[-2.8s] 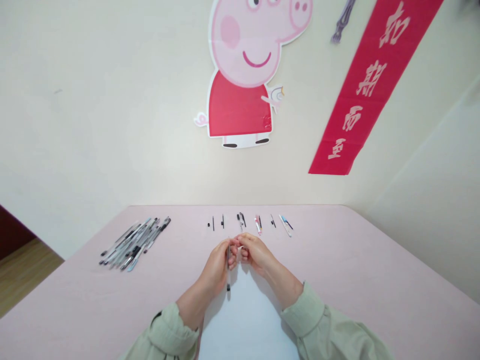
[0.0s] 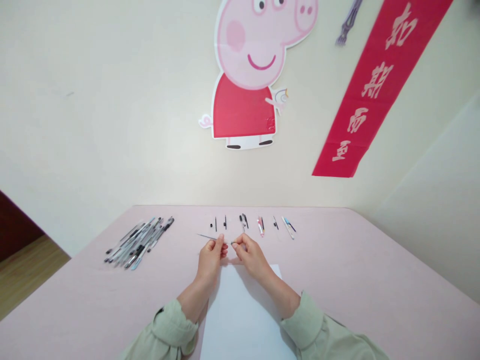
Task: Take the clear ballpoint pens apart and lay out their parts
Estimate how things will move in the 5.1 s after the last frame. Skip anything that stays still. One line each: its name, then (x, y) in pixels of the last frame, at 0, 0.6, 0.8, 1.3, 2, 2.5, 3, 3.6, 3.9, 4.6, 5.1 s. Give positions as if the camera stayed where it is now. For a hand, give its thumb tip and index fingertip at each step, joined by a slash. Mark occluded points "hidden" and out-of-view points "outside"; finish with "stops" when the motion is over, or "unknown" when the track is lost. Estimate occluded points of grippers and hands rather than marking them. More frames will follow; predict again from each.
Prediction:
clear ballpoint pen barrel: (211, 238) (216, 233) (219, 228) (217, 231) (219, 229) (219, 230) (215, 232) (217, 230) (217, 232) (213, 232) (213, 233)
small black pen end piece: (233, 244) hidden hidden hidden hidden hidden hidden hidden hidden hidden (244, 244)
left hand: (224, 235)/(226, 245) (230, 237)/(231, 243) (230, 237)/(235, 236) (230, 237)/(231, 242) (231, 237)/(236, 239) (232, 238)/(236, 239) (230, 237)/(232, 241) (233, 239)/(231, 247) (235, 241)/(234, 246) (227, 236)/(227, 240) (225, 237)/(226, 238)
right hand: (234, 245)/(236, 249) (234, 245)/(236, 249) (235, 243)/(237, 247) (233, 245)/(236, 250) (234, 243)/(236, 249) (234, 243)/(236, 249) (232, 246)/(234, 251) (233, 243)/(235, 251) (235, 240)/(235, 251) (234, 243)/(238, 249) (245, 237)/(241, 237)

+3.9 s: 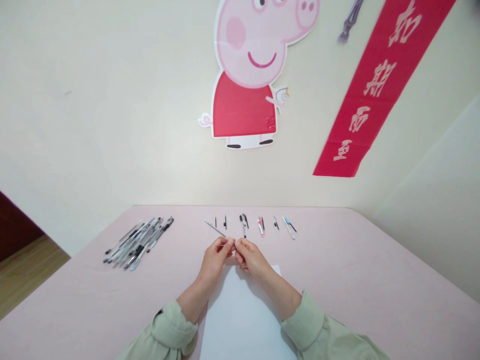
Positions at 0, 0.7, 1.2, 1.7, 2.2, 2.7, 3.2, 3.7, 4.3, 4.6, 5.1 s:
clear ballpoint pen barrel: (217, 232) (213, 232) (212, 234) (237, 242) (237, 240) (240, 242) (266, 223) (235, 255) stops
thin black ink refill: hidden hidden hidden hidden hidden hidden (234, 247) (195, 220) (195, 221) (195, 221) (201, 224)
left hand: (235, 241)/(235, 247) (227, 236)/(227, 240) (225, 237)/(226, 239) (238, 256)/(241, 254) (236, 255)/(237, 251) (237, 258)/(237, 256) (240, 258)/(236, 260) (198, 229)/(197, 229) (196, 227)/(191, 223) (192, 228)/(193, 226) (199, 230)/(197, 231)
right hand: (235, 240)/(235, 251) (235, 244)/(238, 249) (246, 237)/(242, 238) (240, 235)/(232, 239) (235, 241)/(231, 238) (238, 238)/(235, 242) (260, 222)/(258, 225) (233, 244)/(232, 250) (231, 251)/(230, 256) stops

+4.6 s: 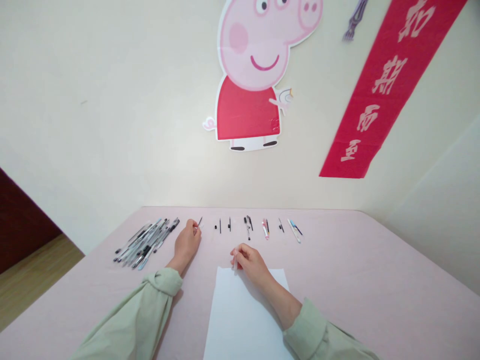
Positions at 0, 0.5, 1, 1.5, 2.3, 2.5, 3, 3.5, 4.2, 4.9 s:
clear ballpoint pen barrel: (235, 260) (235, 260) (235, 260) (235, 261) (217, 240) (192, 221) (195, 227) hidden hidden hidden
left hand: (197, 229)/(197, 227) (204, 231)/(201, 233) (204, 228)/(197, 227) (202, 228)/(199, 227) (218, 231)/(219, 236) (194, 220)/(195, 225) (199, 229)/(196, 226) (202, 227)/(199, 228) (193, 230)/(192, 230) (169, 238)/(167, 235)

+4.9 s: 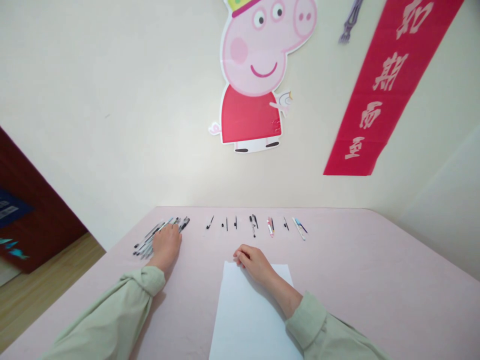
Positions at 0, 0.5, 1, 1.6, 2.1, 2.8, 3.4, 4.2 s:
clear pen with black grip: (182, 226) (199, 225) (247, 260) (259, 290) (264, 294) (253, 289) (254, 301) (262, 287)
clear pen cap with black clip: hidden (203, 214) (248, 238) (257, 260) (260, 263) (245, 278) (243, 280) (239, 283)
left hand: (180, 234)/(178, 232) (198, 233)/(197, 238) (242, 263)/(245, 263) (241, 284)/(242, 280) (240, 293)/(246, 283) (244, 277)/(247, 272) (248, 279)/(252, 291) (249, 282)/(247, 284)
right hand: (239, 254)/(234, 260) (239, 252)/(234, 256) (243, 243)/(241, 251) (255, 270)/(256, 282) (259, 274)/(261, 286) (248, 286)/(245, 298) (240, 284)/(242, 303) (247, 286)/(249, 290)

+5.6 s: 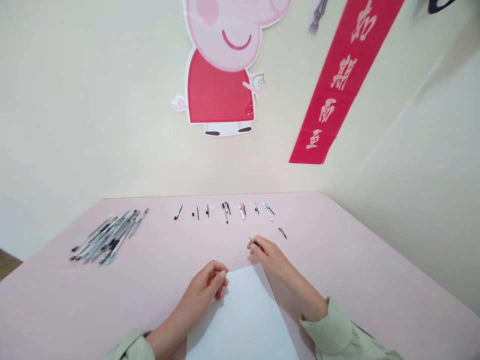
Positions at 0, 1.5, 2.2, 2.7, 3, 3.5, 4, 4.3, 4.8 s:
clear pen with black grip: (259, 247) (232, 274) (232, 276) (240, 269) (236, 273) (250, 258) (258, 251) (247, 226) (259, 243)
thin black ink refill: hidden hidden hidden (228, 266) (223, 270) (214, 254) (235, 222) (234, 222) (252, 242)
left hand: (229, 270)/(228, 275) (221, 267)/(215, 281) (220, 266)/(215, 281) (212, 258)/(211, 270) (220, 269)/(219, 270) (200, 252)/(198, 257) (208, 257)/(207, 261) (212, 258)/(210, 264) (212, 259)/(211, 263)
right hand: (254, 245)/(251, 251) (231, 274)/(230, 283) (231, 279)/(232, 285) (235, 273)/(233, 280) (230, 276)/(229, 283) (247, 262)/(248, 266) (253, 252)/(253, 255) (246, 228)/(244, 226) (260, 246)/(259, 247)

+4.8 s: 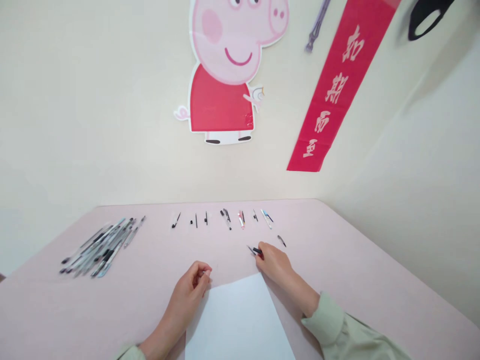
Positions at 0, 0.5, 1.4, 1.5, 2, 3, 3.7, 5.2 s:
clear pen with black grip: (259, 252) (275, 244) (290, 246) (290, 246) (287, 240) hidden (285, 248) (285, 248)
thin black ink refill: (252, 251) (262, 248) (278, 244) (278, 244) (278, 244) (278, 242) (279, 246) (279, 246)
clear pen with gray ink tube: (135, 231) (135, 231) (135, 231) (135, 231) (135, 231) (135, 231) (135, 231) (231, 268)
left hand: (212, 270)/(211, 275) (215, 275)/(214, 273) (223, 285)/(223, 297) (224, 288)/(224, 298) (224, 290)/(225, 301) (236, 334)/(239, 305) (134, 245)/(132, 241) (211, 275)/(212, 272)
right hand: (260, 255)/(259, 256) (273, 246)/(273, 247) (284, 247)/(286, 250) (287, 247)/(290, 250) (292, 243)/(288, 234) (274, 247)/(272, 237) (237, 287)/(229, 290) (254, 257)/(248, 264)

